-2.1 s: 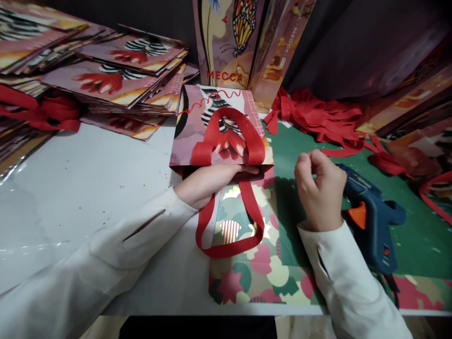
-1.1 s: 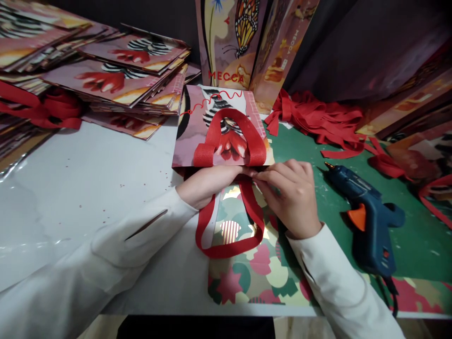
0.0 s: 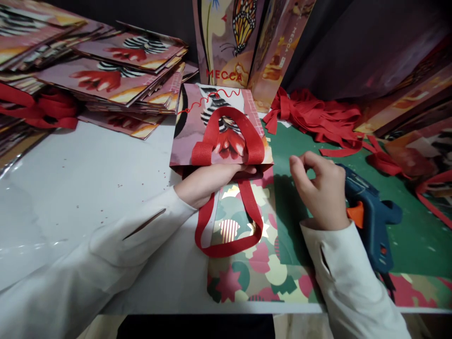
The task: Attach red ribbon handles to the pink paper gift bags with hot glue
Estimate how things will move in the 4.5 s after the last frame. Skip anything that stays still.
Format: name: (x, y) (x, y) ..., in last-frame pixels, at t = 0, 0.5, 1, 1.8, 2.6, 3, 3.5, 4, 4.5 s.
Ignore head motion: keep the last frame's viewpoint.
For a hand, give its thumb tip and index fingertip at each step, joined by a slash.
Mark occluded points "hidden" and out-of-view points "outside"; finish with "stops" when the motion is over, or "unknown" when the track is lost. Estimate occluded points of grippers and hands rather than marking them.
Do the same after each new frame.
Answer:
left hand: (258, 167)/(263, 164) (263, 170)/(260, 167) (262, 169)/(259, 171) (250, 173)/(250, 167) (246, 182)/(246, 170) (263, 197)/(266, 189) (321, 173)/(321, 172) (328, 134)/(331, 143) (337, 132)/(313, 148)
right hand: (292, 159)/(297, 177) (259, 177)/(259, 180) (243, 178)/(243, 181) (292, 161)/(290, 166) (332, 148)/(325, 156) (340, 148)/(329, 151) (357, 145)/(343, 150) (358, 145)/(336, 147) (377, 138)/(350, 144)

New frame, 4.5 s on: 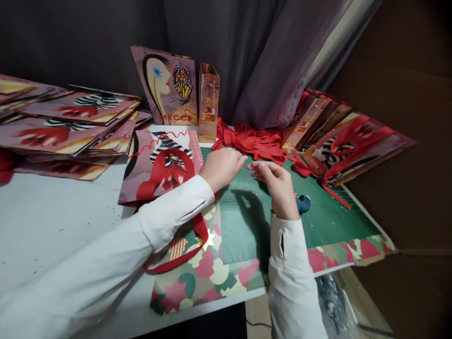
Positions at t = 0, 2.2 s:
left hand: (247, 158)/(240, 169) (268, 237)/(274, 210)
right hand: (259, 161)/(252, 165) (318, 159)/(295, 134)

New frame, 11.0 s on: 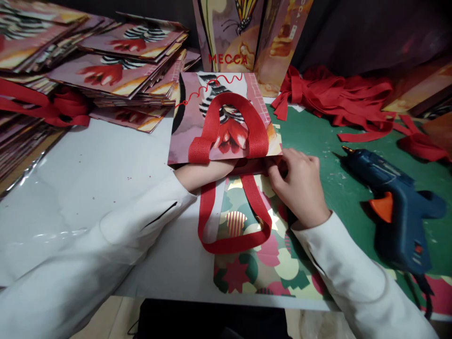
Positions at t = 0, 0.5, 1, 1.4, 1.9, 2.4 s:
right hand: (273, 165)/(273, 168) (273, 166)/(271, 167) (275, 164)/(272, 166) (273, 162)/(274, 170) (256, 177)/(247, 169) (254, 176)/(250, 167)

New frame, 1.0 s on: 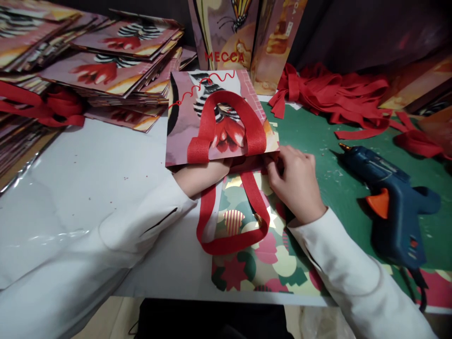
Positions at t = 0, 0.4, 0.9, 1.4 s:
left hand: (240, 144)/(250, 127) (238, 152)/(248, 131) (231, 159)/(239, 146) unknown
right hand: (273, 163)/(269, 164) (270, 160)/(271, 168) (253, 176)/(244, 168) (251, 174)/(247, 165)

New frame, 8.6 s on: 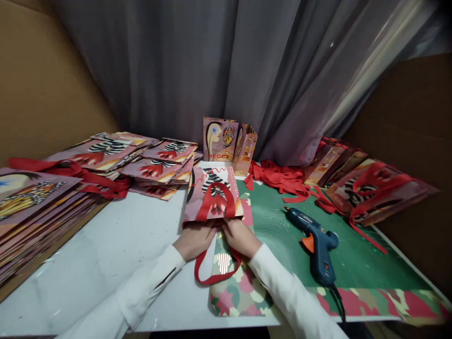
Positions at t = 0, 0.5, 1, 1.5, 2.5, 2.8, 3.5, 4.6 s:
left hand: (214, 227)/(217, 219) (262, 245)/(266, 238) (293, 230)/(289, 244) (265, 193)/(288, 204) (227, 219)/(225, 213) (227, 220)/(224, 210) (225, 218)/(226, 207) (221, 220)/(225, 211)
right hand: (220, 225)/(216, 220) (331, 216)/(295, 210) (353, 221)/(315, 206) (368, 251)/(331, 207) (238, 215)/(236, 213) (242, 207)/(239, 210) (235, 225)/(231, 217) (236, 222)/(234, 218)

